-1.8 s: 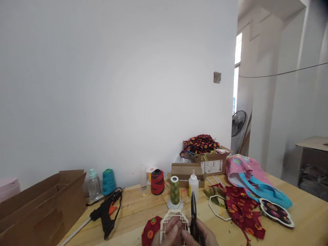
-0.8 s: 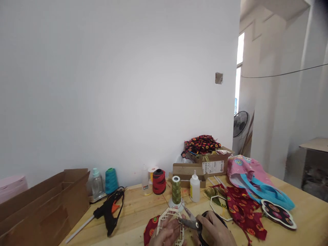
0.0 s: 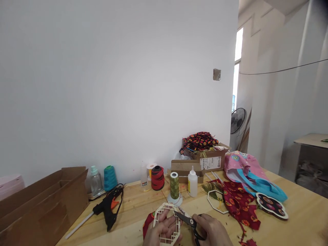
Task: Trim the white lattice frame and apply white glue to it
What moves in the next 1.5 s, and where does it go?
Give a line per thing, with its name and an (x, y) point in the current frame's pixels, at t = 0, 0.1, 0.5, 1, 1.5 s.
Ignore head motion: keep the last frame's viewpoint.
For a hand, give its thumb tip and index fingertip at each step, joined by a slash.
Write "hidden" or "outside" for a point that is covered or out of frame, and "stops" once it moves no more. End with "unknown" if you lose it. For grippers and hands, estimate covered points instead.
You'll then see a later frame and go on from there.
left hand: (170, 227)/(165, 209) (169, 230)/(164, 209) (169, 234)/(165, 211) (169, 230)/(167, 210) (172, 228)/(168, 212)
right hand: (202, 235)/(191, 225) (201, 231)/(192, 220) (202, 233)/(193, 225) (202, 233)/(194, 225) (203, 238)/(197, 234)

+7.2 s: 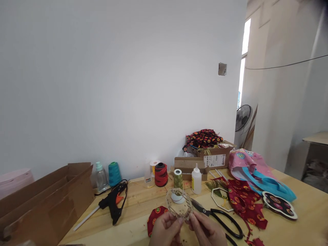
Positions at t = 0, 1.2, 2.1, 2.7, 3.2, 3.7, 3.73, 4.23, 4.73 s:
white octagonal lattice frame: (179, 204) (167, 194) (167, 195) (167, 196) (169, 194) (167, 196) (167, 196) (174, 187) (173, 189)
left hand: (183, 215)/(181, 220) (168, 206)/(169, 210) (168, 206)/(169, 207) (172, 211)/(172, 216) (170, 209)/(172, 208) (170, 208)/(170, 213) (172, 209)/(172, 215) (168, 204)/(168, 211) (162, 201)/(166, 211)

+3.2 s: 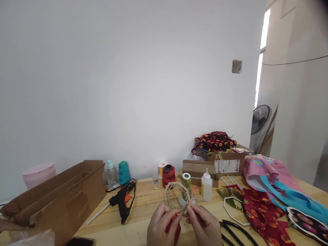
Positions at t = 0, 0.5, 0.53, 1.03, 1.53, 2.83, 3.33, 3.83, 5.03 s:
white octagonal lattice frame: (178, 198) (176, 201) (176, 201) (182, 192) (182, 194) (169, 207) (171, 210) (174, 217) (167, 221)
black-handled scissors: (223, 225) (223, 225) (223, 225) (223, 225) (223, 225) hidden hidden (206, 227) (206, 221)
left hand: (178, 215)/(180, 214) (178, 213)/(179, 219) (180, 215)/(180, 221) (176, 209)/(176, 216) (170, 206)/(175, 217) (171, 207)/(167, 195) (176, 215)/(169, 194) (181, 227)/(180, 208) (172, 235)/(174, 214)
right hand: (188, 209)/(185, 207) (186, 213)/(182, 209) (186, 213)/(182, 209) (193, 203)/(190, 201) (192, 203)/(187, 203) unknown

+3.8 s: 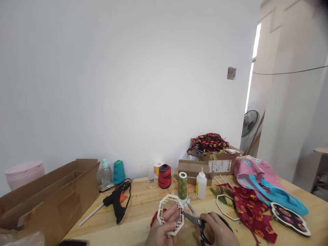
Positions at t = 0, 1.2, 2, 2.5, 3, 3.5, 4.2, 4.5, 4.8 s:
white octagonal lattice frame: (171, 215) (163, 219) (162, 220) (162, 219) (162, 218) (158, 216) (159, 219) (158, 216) (163, 217)
black-handled scissors: (200, 223) (200, 218) (196, 219) (192, 226) (193, 225) (193, 224) (199, 217) (204, 217) (216, 214)
left hand: (177, 224)/(176, 206) (168, 232)/(170, 212) (167, 234)/(170, 213) (168, 233)/(170, 212) (165, 232)/(169, 211) (164, 230)/(165, 208) (163, 231)/(167, 210) (163, 230)/(164, 208) (169, 228)/(171, 209)
right hand: (201, 231)/(198, 221) (203, 227)/(197, 220) (201, 229)/(193, 220) (200, 240)/(190, 228) (202, 234)/(192, 222) (200, 237)/(191, 226) (204, 230)/(194, 221) (212, 226)/(203, 213) (212, 215)/(206, 217)

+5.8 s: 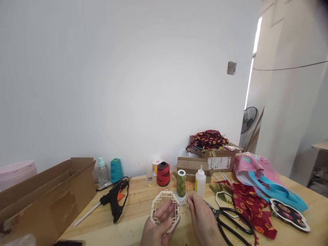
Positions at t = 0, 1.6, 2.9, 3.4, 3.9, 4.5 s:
white octagonal lattice frame: (165, 212) (170, 214) hidden (166, 217) (143, 204) (145, 207)
right hand: (189, 200)/(185, 208) (195, 209)/(190, 210) unknown

